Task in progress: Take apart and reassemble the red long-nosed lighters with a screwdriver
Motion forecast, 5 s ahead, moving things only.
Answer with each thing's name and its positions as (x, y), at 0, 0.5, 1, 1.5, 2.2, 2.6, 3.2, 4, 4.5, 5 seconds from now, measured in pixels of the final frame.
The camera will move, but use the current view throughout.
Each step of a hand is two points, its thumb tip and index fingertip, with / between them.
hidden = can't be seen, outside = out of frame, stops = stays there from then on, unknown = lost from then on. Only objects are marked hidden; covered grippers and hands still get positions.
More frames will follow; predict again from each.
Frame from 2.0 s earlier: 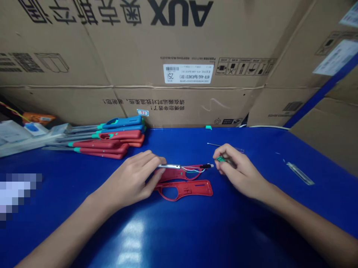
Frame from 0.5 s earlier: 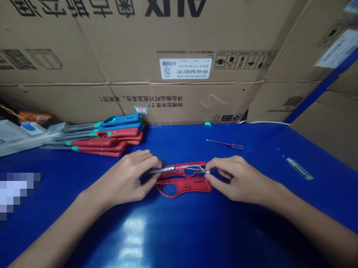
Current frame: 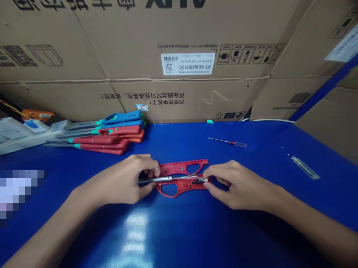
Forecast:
metal lighter nozzle tube with wired igniter: (162, 179) (156, 184) (165, 183) (159, 183) (157, 184) (158, 184) (161, 186) (116, 193) stops
red lighter casing half with trigger guard: (184, 186) (184, 187) (189, 184) (188, 184) (189, 183) (189, 182) (190, 187) (190, 190) (187, 193) (193, 190)
green plastic trigger: hidden hidden hidden hidden hidden hidden hidden (204, 184) (194, 189) (187, 189)
left hand: (152, 183)/(155, 181) (145, 189)/(150, 185) (167, 188)/(172, 184) (163, 185)/(166, 186) (157, 188)/(162, 185) (160, 187)/(168, 186) (164, 189)/(173, 189) (184, 190)/(192, 177) (182, 190)/(191, 188) (184, 193)/(189, 186)
right hand: (209, 184)/(205, 187) (201, 187)/(197, 191) (211, 183)/(213, 190) (203, 184)/(198, 187) (202, 184)/(196, 188) (201, 183)/(196, 186) (205, 189)/(204, 196) (207, 190)/(187, 169) (199, 198)/(187, 179) (198, 194)/(192, 189)

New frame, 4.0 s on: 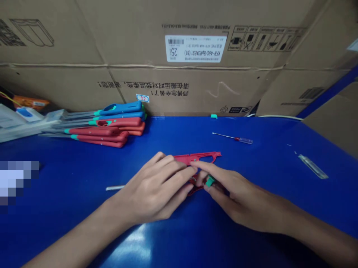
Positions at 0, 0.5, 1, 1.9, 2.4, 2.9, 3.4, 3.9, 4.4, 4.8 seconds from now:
green plastic trigger: (209, 181) (198, 185) (190, 185) (185, 186) (183, 182) (185, 184) (187, 185) (188, 186) stops
left hand: (187, 186)/(196, 173) (186, 186)/(195, 185) (187, 189)/(192, 181) (183, 189)/(179, 190) (183, 188)/(177, 190) (186, 189)/(185, 184) (187, 189)/(186, 185) (187, 190)/(191, 184) (187, 191)/(191, 186) (189, 191)/(192, 188)
right hand: (211, 187)/(191, 164) (203, 194)/(191, 175) (202, 191)/(196, 185) (204, 182)/(199, 186) (203, 180)/(199, 187) (203, 180)/(200, 187) (204, 184)/(198, 189) (204, 185)/(198, 189) (204, 184)/(199, 190) (204, 186)/(203, 194)

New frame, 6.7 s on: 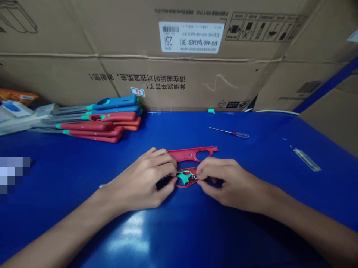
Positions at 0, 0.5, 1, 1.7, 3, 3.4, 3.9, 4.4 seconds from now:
metal lighter nozzle tube with wired igniter: (103, 186) (105, 186) (107, 184) (156, 176) (163, 173) stops
left hand: (175, 178)/(175, 181) (176, 173)/(176, 176) (179, 172)/(179, 174) (164, 181)/(170, 174) (175, 170)/(174, 173) stops
right hand: (201, 180)/(201, 187) (202, 179)/(203, 187) (202, 179)/(204, 187) (189, 179)/(184, 176) (190, 178)/(184, 174) (191, 178)/(185, 172) (196, 180)/(187, 175) (197, 181)/(189, 175)

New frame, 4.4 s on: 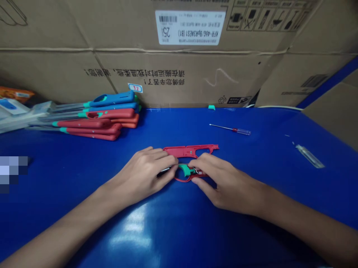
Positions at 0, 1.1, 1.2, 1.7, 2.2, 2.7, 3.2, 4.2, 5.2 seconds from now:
metal lighter nozzle tube with wired igniter: (163, 171) hidden hidden hidden hidden hidden hidden (172, 169) (116, 171)
red lighter casing half with trigger guard: (192, 173) (196, 176) (196, 176) (197, 176) (198, 176) (198, 176) (198, 174) (197, 174) (190, 181)
green plastic trigger: (186, 170) (191, 172) (191, 172) (191, 173) (192, 173) (192, 173) (193, 170) (191, 169) (185, 178)
left hand: (176, 167)/(175, 170) (181, 172)/(181, 174) (181, 172)/(181, 174) (181, 172)/(179, 173) (182, 173)/(180, 174) (182, 173)/(182, 172) (183, 170)/(187, 169) (183, 172)/(182, 168) (183, 179)/(175, 176)
right hand: (196, 178)/(189, 173) (193, 173)/(195, 174) (193, 173)/(195, 174) (192, 174)/(198, 178) (193, 173)/(197, 174) (195, 174)/(198, 175) (196, 170)/(199, 173) (191, 172)/(195, 172) (194, 186)/(188, 186)

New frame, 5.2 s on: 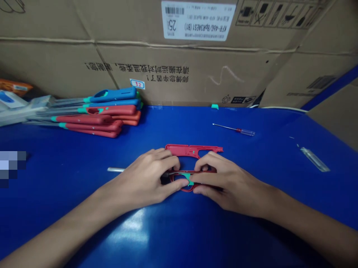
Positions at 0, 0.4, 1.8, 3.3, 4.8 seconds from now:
metal lighter nozzle tube with wired igniter: (116, 170) (163, 178) (158, 169) (113, 171) (116, 173)
left hand: (185, 180)/(177, 176) (170, 184)/(175, 176) (162, 170)/(165, 171) (178, 179)/(181, 180) (188, 187)/(181, 184)
right hand: (197, 187)/(190, 187) (199, 189)/(193, 189) (198, 187)/(195, 181) (201, 182)/(196, 186) (207, 187)/(199, 191)

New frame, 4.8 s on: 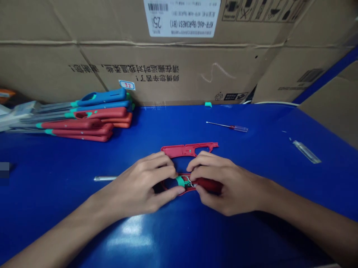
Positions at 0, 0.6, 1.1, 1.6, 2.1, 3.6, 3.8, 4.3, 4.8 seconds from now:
right hand: (201, 187)/(193, 191) (200, 189)/(191, 190) (199, 188)/(193, 193) (200, 178)/(193, 178) (195, 178)/(192, 184) (198, 177)/(199, 184) stops

